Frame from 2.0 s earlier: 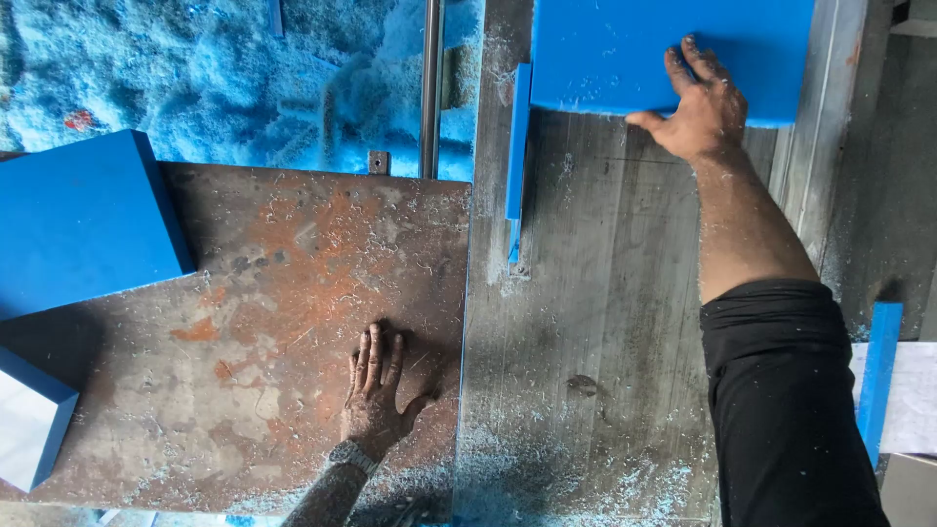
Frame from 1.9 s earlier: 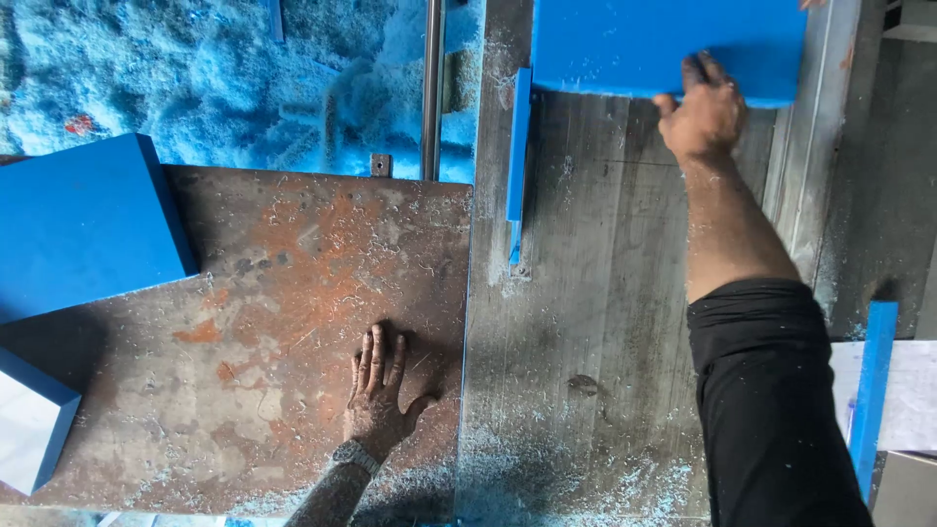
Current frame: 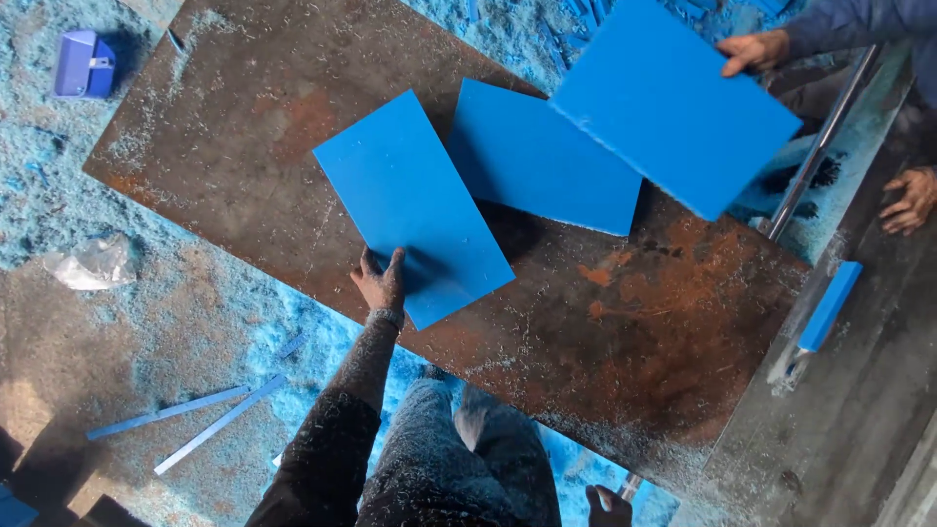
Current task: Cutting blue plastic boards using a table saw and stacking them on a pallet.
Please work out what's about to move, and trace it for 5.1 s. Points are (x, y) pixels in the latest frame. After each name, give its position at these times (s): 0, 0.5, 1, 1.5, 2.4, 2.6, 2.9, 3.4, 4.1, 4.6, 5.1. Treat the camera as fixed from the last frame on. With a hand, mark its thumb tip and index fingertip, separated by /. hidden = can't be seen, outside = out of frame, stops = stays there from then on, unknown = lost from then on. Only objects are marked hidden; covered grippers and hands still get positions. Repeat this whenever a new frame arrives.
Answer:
short blue plastic board: (674, 105) (674, 105) (674, 105) (674, 105) (501, 94) (497, 93) (446, 171) hidden hidden hidden hidden
short blue plastic board: (413, 208) (400, 192) (421, 202) (506, 146) (558, 146) (554, 148) (509, 207) (421, 354) (346, 512) outside outside
left hand: (401, 250)/(369, 247) (389, 240)/(365, 245) (336, 207)/(326, 221) (438, 155)/(410, 161) (477, 145)/(438, 151) (471, 139)/(441, 148) (429, 227)/(409, 252) (356, 379)/(355, 395) outside outside outside
right hand: (588, 484)/(595, 486) (513, 331)/(519, 327) (483, 272)/(496, 284) (583, 232)/(589, 250) (643, 168)/(652, 185) (644, 155)/(641, 186) (596, 182)/(609, 206) (517, 278)/(536, 280) (427, 364)/(422, 356) outside outside

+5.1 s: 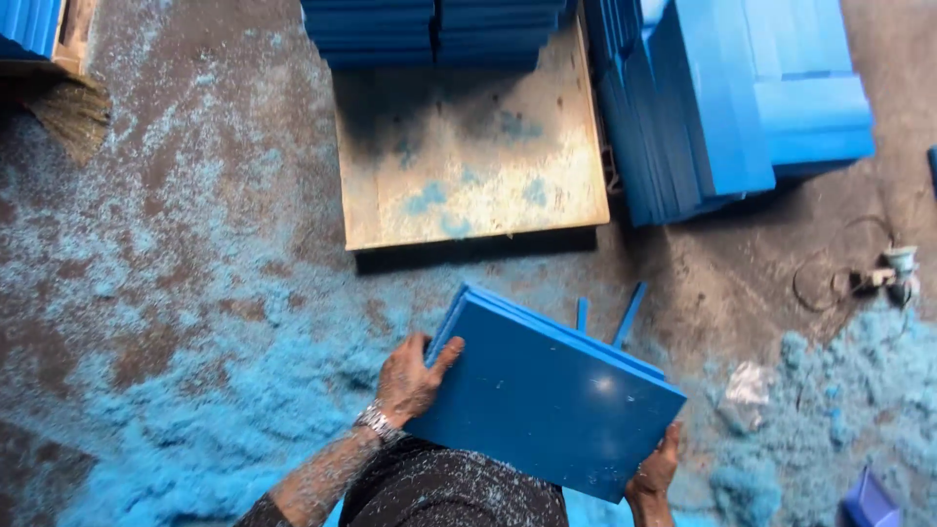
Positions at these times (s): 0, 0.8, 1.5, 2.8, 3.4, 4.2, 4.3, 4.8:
short blue plastic board: (545, 398) outside outside hidden hidden hidden hidden hidden
left hand: (456, 349)/(432, 351) outside/(451, 1) outside unknown
right hand: (680, 427)/(648, 418) outside/(664, 11) outside (457, 490)/(442, 487) outside outside outside outside

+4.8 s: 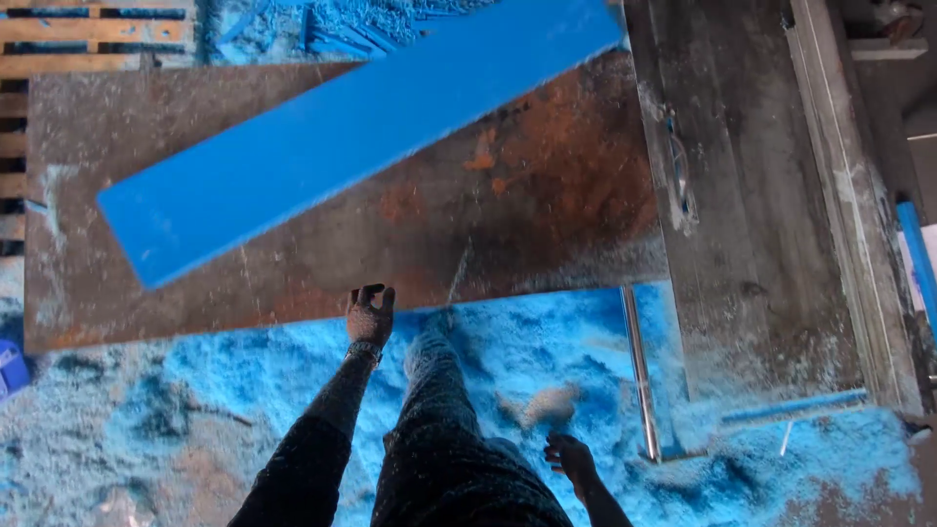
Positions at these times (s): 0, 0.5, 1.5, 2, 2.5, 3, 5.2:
long blue plastic board: (366, 132) (352, 130) (417, 173) (442, 288) (523, 316) (561, 308) (598, 291)
left hand: (390, 290)/(381, 288) (410, 100)/(393, 86) (486, 171)/(465, 142) (511, 265)/(500, 233) (624, 286)/(607, 259) (388, 312)/(351, 298) unknown
right hand: (551, 430)/(545, 437) (498, 315)/(506, 325) (488, 348)/(509, 340) (532, 337)/(513, 350) (652, 347)/(643, 360) (656, 358)/(639, 361) (831, 295)/(840, 326)

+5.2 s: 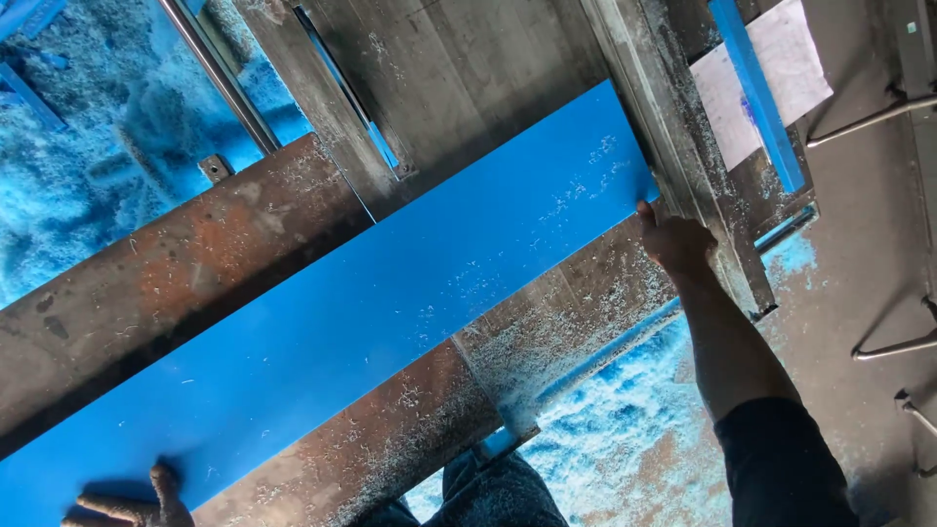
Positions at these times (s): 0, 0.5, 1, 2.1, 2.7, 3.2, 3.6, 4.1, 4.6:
long blue plastic board: (344, 329) (337, 345) (346, 336) (309, 327) (335, 332) (370, 316) (359, 321) (359, 320) (351, 324)
right hand: (636, 202)/(662, 226) (658, 193)/(665, 195) (603, 212)/(603, 229) (538, 223)/(577, 190) (556, 269)/(538, 201) (543, 250)/(549, 196) (570, 208)/(586, 222) (556, 268)/(547, 201) (554, 266)/(555, 201)

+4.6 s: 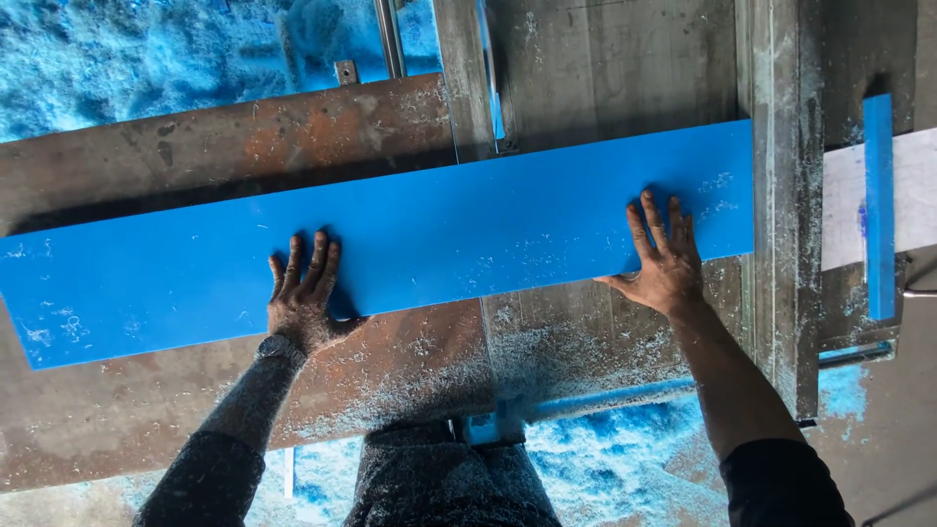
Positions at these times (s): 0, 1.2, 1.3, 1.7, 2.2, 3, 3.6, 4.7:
long blue plastic board: (388, 242) (392, 241) (391, 242) (391, 241) (394, 242) (410, 238) (446, 228) (305, 236)
left hand: (360, 316)/(338, 240) (357, 318)/(337, 240) (358, 320)/(336, 241) (356, 317)/(338, 241) (361, 317)/(338, 242) (361, 313)/(338, 238) (359, 308)/(335, 238) (357, 303)/(324, 223)
right hand: (595, 273)/(623, 207) (599, 272)/(624, 208) (598, 272)/(624, 209) (600, 271)/(624, 207) (599, 271)/(625, 208) (601, 269)/(627, 205) (590, 265)/(627, 202) (596, 255)/(628, 186)

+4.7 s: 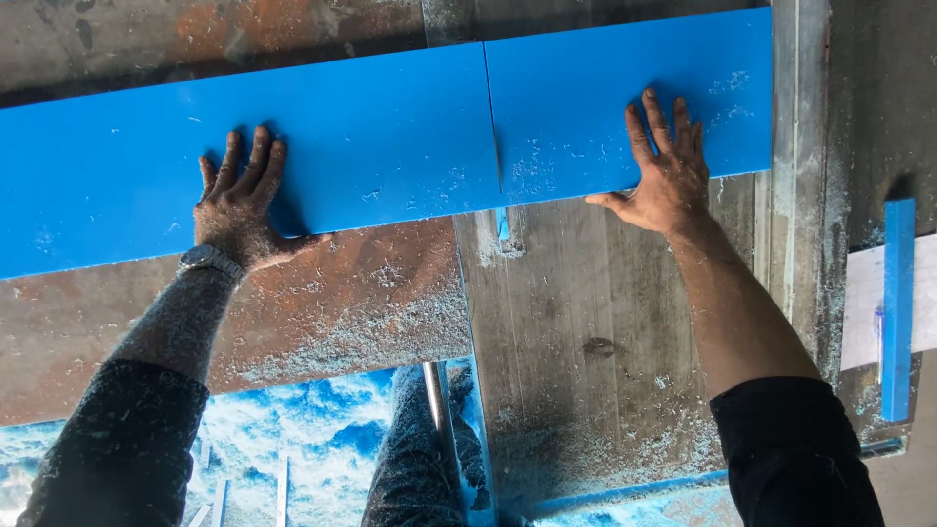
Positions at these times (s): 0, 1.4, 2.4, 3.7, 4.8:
long blue plastic board: (263, 158) (220, 242) (436, 237) (496, 216) (504, 206)
short blue plastic board with shavings: (632, 105) hidden (125, 217) stops
left hand: (322, 239)/(284, 139) (314, 283)/(290, 248) (519, 212)/(496, 159) (321, 282)/(258, 282) (318, 278)/(256, 262)
right hand: (592, 194)/(629, 108) (476, 353)/(480, 342) (563, 286)/(550, 299) (655, 245)/(644, 270) (655, 242)/(649, 271)

